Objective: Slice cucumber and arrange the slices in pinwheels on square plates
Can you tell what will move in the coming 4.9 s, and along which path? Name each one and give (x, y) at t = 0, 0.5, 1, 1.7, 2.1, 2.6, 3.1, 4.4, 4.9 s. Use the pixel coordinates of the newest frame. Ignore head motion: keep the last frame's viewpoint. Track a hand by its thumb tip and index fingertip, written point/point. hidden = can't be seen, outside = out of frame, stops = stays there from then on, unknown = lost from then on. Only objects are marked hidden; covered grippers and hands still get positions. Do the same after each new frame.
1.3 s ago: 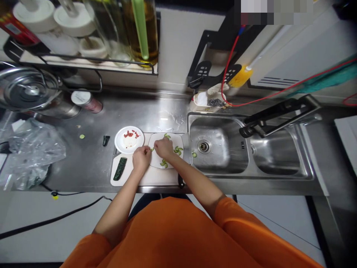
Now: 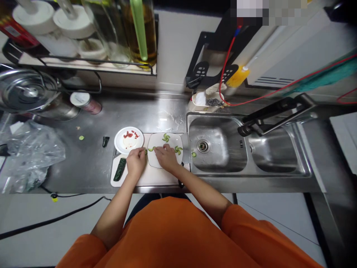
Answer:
thin cucumber slice: hidden (145, 152) (144, 152) (154, 157) (154, 158) (154, 155) (154, 150) stops
left hand: (143, 151)/(144, 149) (145, 154)/(144, 151) (145, 154)/(143, 152) (154, 158)/(153, 157) (154, 152)/(154, 157) (155, 153)/(153, 150) (151, 148)/(152, 146) stops
right hand: (157, 154)/(154, 149) (160, 158)/(158, 154) (160, 161)/(157, 157) (156, 157)/(155, 155) (158, 156)/(157, 158) (157, 154)/(156, 156) (156, 150)/(155, 152) (156, 149)/(156, 151) (156, 149)/(155, 148)

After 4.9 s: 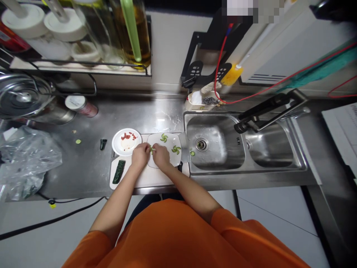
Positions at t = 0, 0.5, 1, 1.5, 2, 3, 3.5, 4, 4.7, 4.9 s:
left hand: (148, 147)/(150, 147) (149, 147)/(150, 148) (148, 147)/(150, 148) (147, 148)/(148, 147) (120, 143)/(120, 141) (144, 150)/(146, 149) (150, 151)/(150, 153) (150, 150)/(151, 151) stops
right hand: (154, 150)/(153, 148) (155, 149)/(153, 149) (155, 149)/(153, 149) (157, 150)/(154, 150) (163, 161)/(161, 162) (163, 155)/(161, 156) (154, 151)/(155, 153) stops

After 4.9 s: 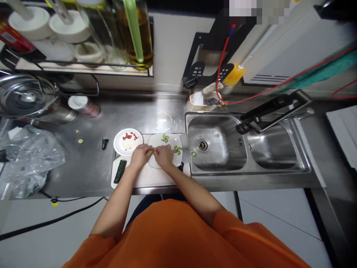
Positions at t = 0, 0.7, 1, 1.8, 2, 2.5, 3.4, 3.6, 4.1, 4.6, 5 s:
small red garnish piece: hidden hidden hidden hidden hidden (131, 139) (166, 138) stops
left hand: (152, 150)/(153, 150) (152, 150)/(151, 152) (151, 150)/(152, 150) (122, 141)/(121, 140) (123, 139)/(122, 139) (130, 139)/(130, 139) (164, 139)/(166, 139) stops
right hand: (156, 150)/(156, 152) (156, 150)/(156, 152) (156, 150)/(156, 152) (161, 152)/(159, 155) (161, 153)/(160, 156) (165, 151)/(164, 153) (169, 138)/(168, 139) stops

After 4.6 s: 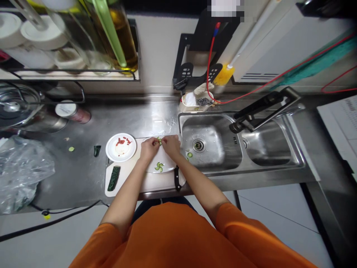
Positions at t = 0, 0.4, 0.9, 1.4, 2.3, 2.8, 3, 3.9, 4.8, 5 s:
left hand: (158, 143)/(159, 142) (157, 143)/(158, 142) (158, 141)/(158, 139) (157, 141)/(159, 142) (158, 141)/(159, 142) (158, 140)/(159, 141) (155, 140)/(157, 141) (117, 146)/(115, 145) (162, 157)/(163, 157) (165, 157)/(167, 157)
right hand: (163, 141)/(162, 142) (163, 141)/(162, 142) (162, 139)/(160, 141) (162, 139)/(161, 141) (163, 140)/(161, 141) (163, 140)/(161, 141) (164, 140)/(162, 141) (163, 157)/(160, 159) (170, 157)/(168, 157) (171, 157)/(170, 156)

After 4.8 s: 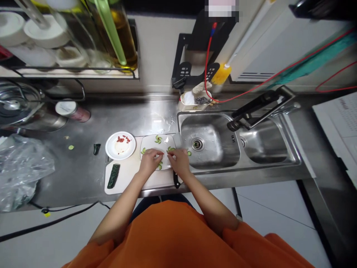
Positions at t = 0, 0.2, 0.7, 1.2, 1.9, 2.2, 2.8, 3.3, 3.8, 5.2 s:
left hand: (161, 155)/(163, 154) (164, 155)/(166, 155) (168, 159)/(170, 159) (169, 152)/(171, 151) (168, 152)/(171, 150) (168, 152)/(171, 151) (169, 151)/(171, 150) (128, 145)/(128, 144) (118, 142)/(117, 141) (157, 165)/(158, 164)
right hand: (169, 155)/(167, 154) (170, 155)/(169, 154) (172, 158)/(172, 159) (174, 151)/(172, 152) (173, 151)/(172, 152) (173, 151)/(172, 151) (174, 152)/(173, 151) (166, 159)/(165, 161) (161, 165)/(160, 166) (161, 162)/(160, 164)

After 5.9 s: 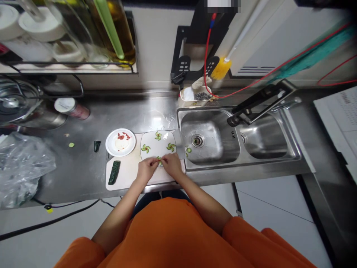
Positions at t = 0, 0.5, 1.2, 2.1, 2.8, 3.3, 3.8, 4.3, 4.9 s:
left hand: (157, 162)/(159, 161) (158, 162)/(159, 161) (157, 161)/(159, 159) (157, 161)/(160, 161) (157, 161)/(159, 160) (158, 160)/(159, 161) (159, 161)/(159, 160) (140, 162)/(140, 159) (146, 159)/(145, 156)
right hand: (162, 158)/(162, 162) (162, 159)/(162, 161) (163, 158)/(160, 157) (162, 158)/(160, 159) (162, 159)/(161, 160) (162, 159)/(161, 160) (163, 160)/(162, 160) (177, 158)/(174, 155) (178, 159)/(173, 154)

